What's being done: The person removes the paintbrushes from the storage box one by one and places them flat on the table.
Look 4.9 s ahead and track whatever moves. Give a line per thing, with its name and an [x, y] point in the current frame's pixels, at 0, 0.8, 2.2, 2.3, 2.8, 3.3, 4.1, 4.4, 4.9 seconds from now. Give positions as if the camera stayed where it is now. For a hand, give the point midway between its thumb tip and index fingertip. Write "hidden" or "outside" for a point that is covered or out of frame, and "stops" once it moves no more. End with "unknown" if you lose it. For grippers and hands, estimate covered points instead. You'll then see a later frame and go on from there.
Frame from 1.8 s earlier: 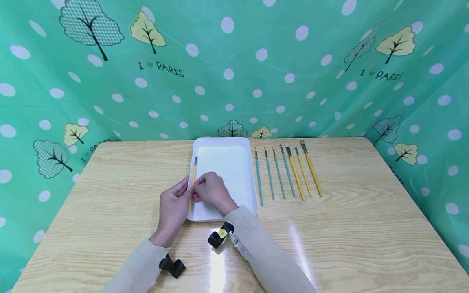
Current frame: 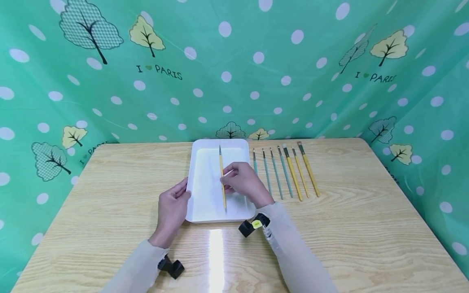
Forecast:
thin yellow paintbrush: [222, 179] [244, 170] [282, 160] [283, 160] [292, 162] [302, 163] [315, 163] [319, 164] [321, 165]
right hand: [218, 178] [241, 170] [280, 160] [282, 160] [290, 160] [300, 161] [313, 163] [318, 164] [321, 166]

